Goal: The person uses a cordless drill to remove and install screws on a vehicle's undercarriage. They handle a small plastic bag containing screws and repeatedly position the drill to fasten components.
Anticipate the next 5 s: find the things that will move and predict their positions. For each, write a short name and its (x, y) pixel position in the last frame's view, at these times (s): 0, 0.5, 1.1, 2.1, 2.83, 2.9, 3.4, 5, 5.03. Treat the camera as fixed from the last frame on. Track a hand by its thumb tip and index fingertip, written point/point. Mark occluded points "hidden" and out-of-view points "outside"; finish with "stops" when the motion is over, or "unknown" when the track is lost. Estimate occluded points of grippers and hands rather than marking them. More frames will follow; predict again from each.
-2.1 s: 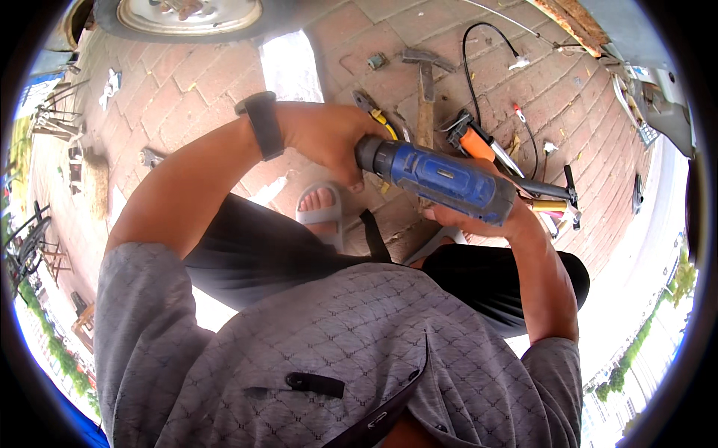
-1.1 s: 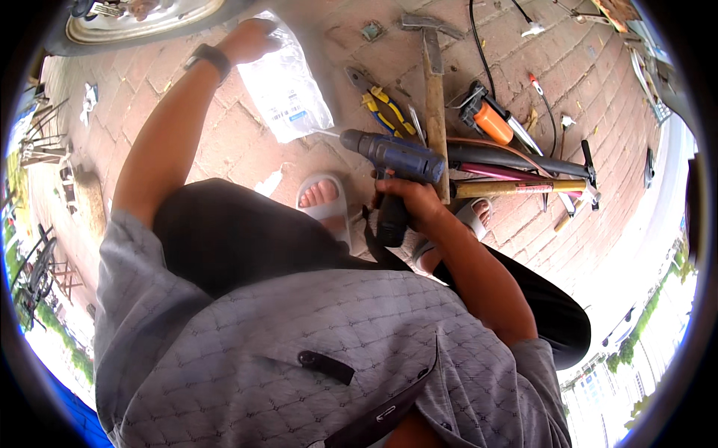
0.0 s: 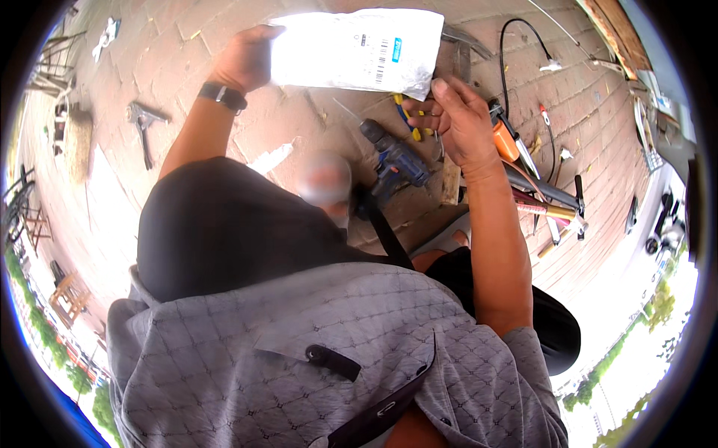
white plastic bag of screws: (357, 52) (295, 56) (281, 54) (304, 35) (295, 44) (296, 43) (293, 48) (307, 58) (295, 62)
left hand: (278, 27)/(299, 29) (307, 39)/(324, 43) (309, 47)/(313, 50) outside outside outside outside outside outside
right hand: (431, 84)/(420, 77) (395, 64)/(396, 59) (410, 42)/(412, 32) (386, 23)/(388, 5) (400, 23)/(400, 10) (404, 22)/(402, 10) (407, 24)/(404, 18) outside outside

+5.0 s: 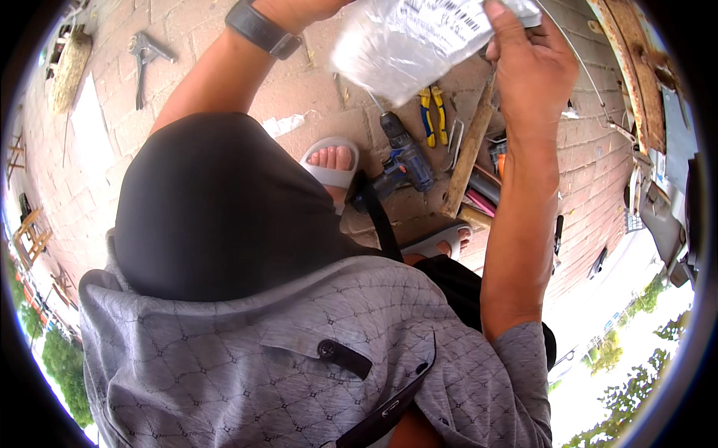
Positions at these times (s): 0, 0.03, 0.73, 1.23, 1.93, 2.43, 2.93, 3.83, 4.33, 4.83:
blue cordless drill: (408, 156) (408, 156) (408, 156) (411, 153) (421, 151) (430, 146) (512, 124) (556, 191) (544, 197) (541, 190)
white plastic bag of screws: (415, 43) (405, 41) (249, 45) (285, 9) stops
small silver screw: hidden hidden hidden hidden hidden hidden (349, 34) (427, 29) (418, 42) (417, 40)
left hand: outside outside outside (329, 42)/(339, 37) (333, 46)/(340, 40) (335, 41)/(340, 35) (352, 13)/(354, 9) (420, 16)/(431, 25) (419, 35)/(425, 42) (418, 25)/(430, 42)
right hand: (494, 1)/outside outside (378, 186)/(391, 185) (380, 180)/(391, 195) (388, 171)/(381, 171) (412, 156)/(398, 159) (461, 144)/(475, 129) (479, 194)/(495, 172) (464, 198)/(482, 185) (443, 201)/(457, 184)

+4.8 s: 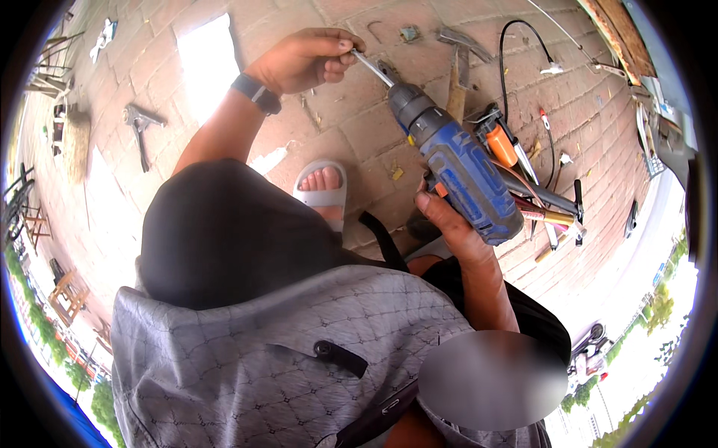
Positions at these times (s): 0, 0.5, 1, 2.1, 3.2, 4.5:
blue cordless drill: (460, 166) (503, 168) (542, 173) (664, 266) (678, 241) (688, 214)
small silver screw: (353, 50) (417, 34) (486, 38) hidden hidden hidden
left hand: (347, 36)/(369, 47) (387, 33)/(390, 28) (416, 26)/(416, 27) unknown
right hand: (419, 199)/(430, 178) (461, 191)/(470, 162) (511, 188)/(512, 163) (650, 302)/(645, 243) (660, 258)/(666, 207) (678, 223)/(670, 169)

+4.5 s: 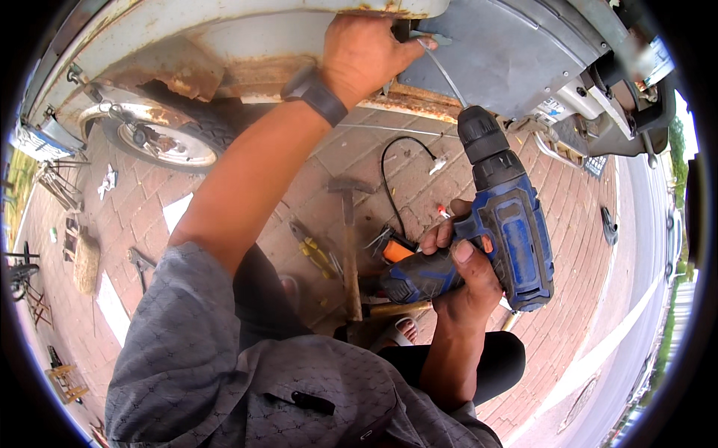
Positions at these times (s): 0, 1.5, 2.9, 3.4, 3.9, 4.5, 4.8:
blue cordless drill: (507, 220) (455, 193) (429, 170) stops
small silver screw: (422, 44) (402, 31) (405, 21) stops
left hand: (435, 49)/(389, 43) (435, 45)/(417, 12) stops
right hand: (461, 248)/(464, 203) (384, 205)/(422, 174) (370, 172)/(380, 168) (369, 170)/(380, 177) (369, 171)/(372, 180) (376, 167)/(383, 173) (376, 167)/(383, 174)

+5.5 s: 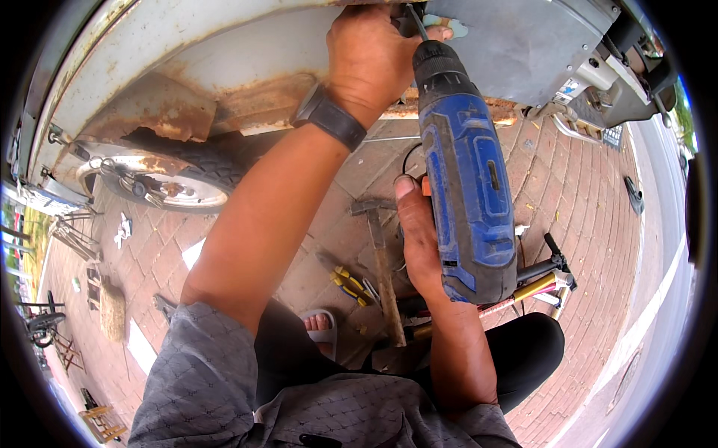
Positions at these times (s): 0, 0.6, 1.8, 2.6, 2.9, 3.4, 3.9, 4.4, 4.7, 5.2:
blue cordless drill: (467, 179) (464, 178) (457, 190) (441, 190) (449, 191) (444, 194) (446, 199) (442, 200) stops
left hand: (446, 35)/(417, 1) (445, 36)/(419, 2) (450, 40)/(427, 27) (433, 42)/(419, 19) (436, 40)/(420, 18) (438, 39)/(421, 18) stops
right hand: (398, 188)/(409, 199) (400, 188)/(415, 186) (395, 206)/(417, 189) (395, 199)/(424, 179) (396, 194)/(428, 174) (388, 200)/(429, 173) (394, 207)/(427, 178) (395, 208)/(426, 178) (399, 208)/(427, 179) (403, 208)/(428, 177)

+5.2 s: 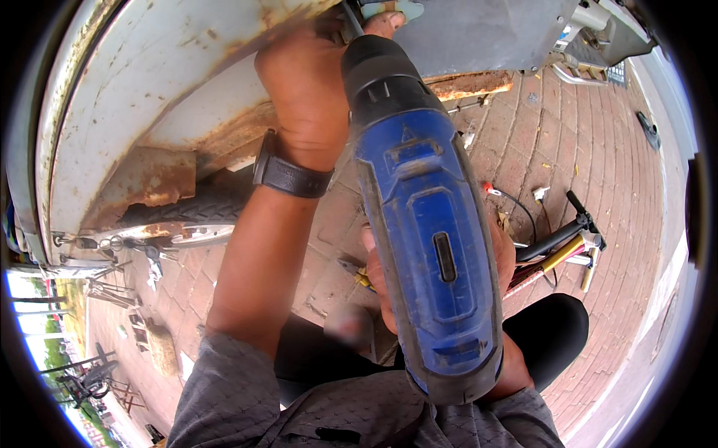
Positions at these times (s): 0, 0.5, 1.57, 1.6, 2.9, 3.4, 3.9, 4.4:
blue cordless drill: (425, 227) (413, 231) (509, 255) (516, 260) (531, 273) (521, 289) (512, 282) (501, 282)
left hand: (396, 23)/(368, 8) (393, 23)/outside (395, 11)/outside (393, 11)/outside (388, 22)/(357, 26) (371, 42)/(369, 27) (322, 222)/(319, 217) (345, 223)/(340, 218)
right hand: (387, 245)/(409, 204) (391, 238)/(408, 194) (430, 255)/(451, 218) (439, 259)/(459, 220) (473, 302)/(490, 282) (469, 314)/(483, 303) (472, 311)/(483, 285) (463, 307)/(473, 288)

